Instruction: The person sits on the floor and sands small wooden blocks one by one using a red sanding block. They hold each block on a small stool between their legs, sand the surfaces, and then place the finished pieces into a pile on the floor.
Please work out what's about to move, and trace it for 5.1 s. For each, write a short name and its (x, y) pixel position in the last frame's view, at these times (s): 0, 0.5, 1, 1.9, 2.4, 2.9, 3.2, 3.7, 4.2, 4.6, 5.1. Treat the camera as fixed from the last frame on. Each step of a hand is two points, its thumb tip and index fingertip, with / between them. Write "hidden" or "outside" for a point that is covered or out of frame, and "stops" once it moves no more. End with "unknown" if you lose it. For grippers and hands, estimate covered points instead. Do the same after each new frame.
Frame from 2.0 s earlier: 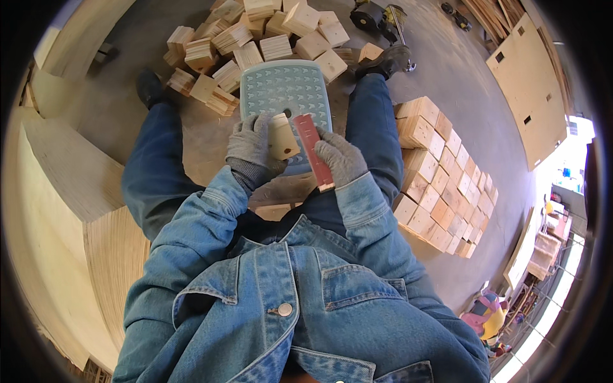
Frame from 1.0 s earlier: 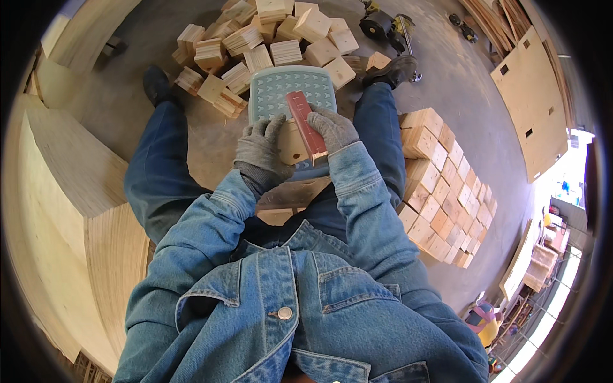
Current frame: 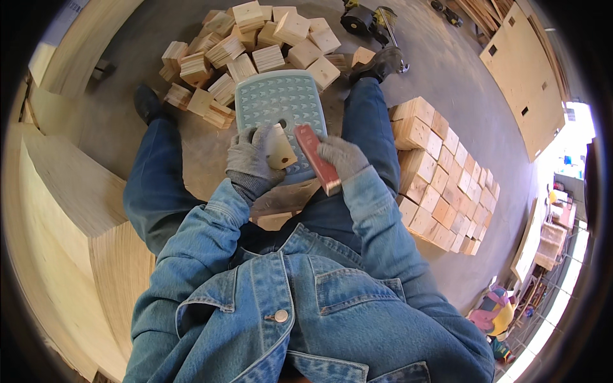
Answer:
small laminated wooden block: (280, 147) (275, 149) (276, 148) (272, 145) (283, 138) (283, 137) (282, 132) (289, 130) (293, 128) (290, 133) (295, 127)
red sanding block: (317, 159) (309, 167) (299, 148) (319, 144) (318, 149) (319, 151) (310, 130) (295, 98) (308, 155) (269, 103) (306, 162)
left hand: (280, 171)/(266, 124) (277, 172)/(264, 124) (278, 171)/(264, 124) (277, 142)/(268, 129) (283, 144)/(266, 128) (279, 161)/(266, 114) (288, 165)/(258, 118) (298, 156)/(273, 113) (298, 149)/(278, 114) (302, 152)/(286, 116) (300, 152)/(276, 113)
right hand: (315, 149)/(312, 136) (307, 156)/(304, 147) (296, 139)/(293, 132) (322, 141)/(327, 124) (319, 144)/(325, 128) (319, 146)/(323, 133) (310, 128)/(316, 113) (287, 111)/(290, 83) (301, 172)/(299, 144) (265, 123)/(265, 94) (301, 181)/(297, 155)

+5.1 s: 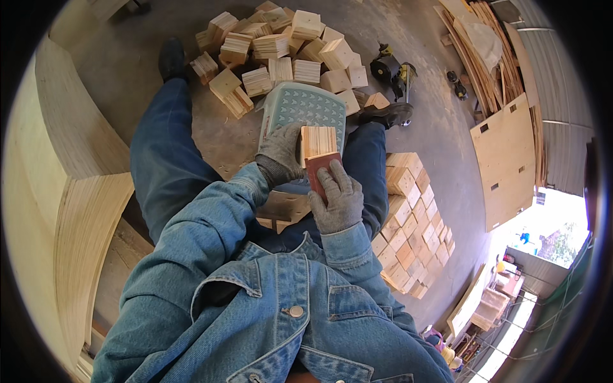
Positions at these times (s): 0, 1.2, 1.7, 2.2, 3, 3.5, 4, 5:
red sanding block: (327, 179) (328, 122) (324, 181) (318, 110) (321, 112) (319, 183) (317, 109) (341, 128)
right hand: (315, 194)/(321, 171) (318, 131)/(323, 109) (312, 201)/(318, 175) (308, 117)/(313, 96) (305, 124)/(316, 100) (304, 206)/(312, 175) (303, 126)/(312, 98) (327, 144)/(337, 117)

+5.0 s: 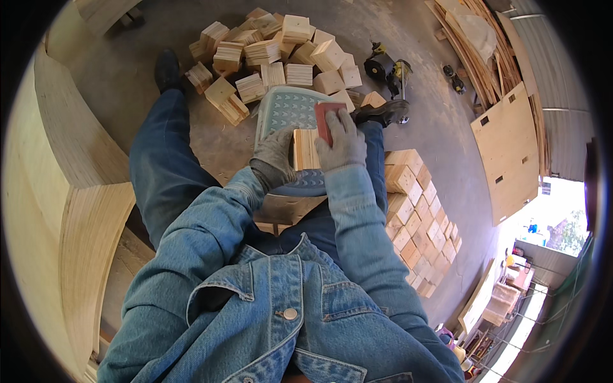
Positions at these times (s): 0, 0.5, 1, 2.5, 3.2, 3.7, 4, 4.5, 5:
small laminated wooden block: (309, 149) (311, 150) (309, 149) (300, 153) (313, 149) (313, 151) (308, 150) (306, 147) (298, 157)
red sanding block: (334, 127) (333, 173) (333, 129) (305, 147) (314, 188) (338, 122) (333, 154) (329, 161) (330, 174)
left hand: (301, 171)/(296, 129) (301, 170)/(296, 129) (301, 170)/(296, 129) (308, 172)/(305, 135) (307, 170)/(298, 131) (300, 175)/(297, 130) (299, 173)/(293, 129) (288, 183)/(294, 132) (287, 181)/(279, 130)
right hand: (321, 144)/(330, 117) (320, 192)/(327, 165) (317, 147)/(326, 119) (295, 168)/(298, 140) (303, 211)/(306, 182) (329, 129)/(341, 109) (327, 152)/(338, 136) (322, 166)/(334, 146) (324, 178)/(338, 160)

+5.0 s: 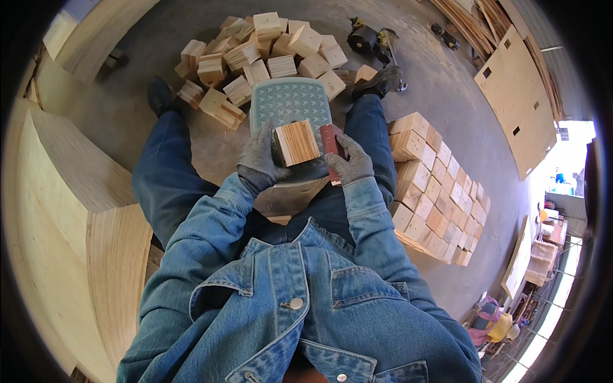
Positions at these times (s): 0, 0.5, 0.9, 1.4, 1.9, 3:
small laminated wooden block: (296, 144) (303, 133) (302, 138) (305, 134) (300, 138) (301, 137)
red sanding block: (331, 154) (308, 160) (309, 92) (318, 164) (297, 95) (305, 102)
left hand: (291, 169)/(272, 122) (309, 159)/(297, 123) stops
right hand: (326, 159)/(337, 138) (303, 185)/(300, 158) (295, 108)/(299, 83) (310, 187)/(308, 161) (287, 106)/(290, 83) (293, 120)/(296, 96)

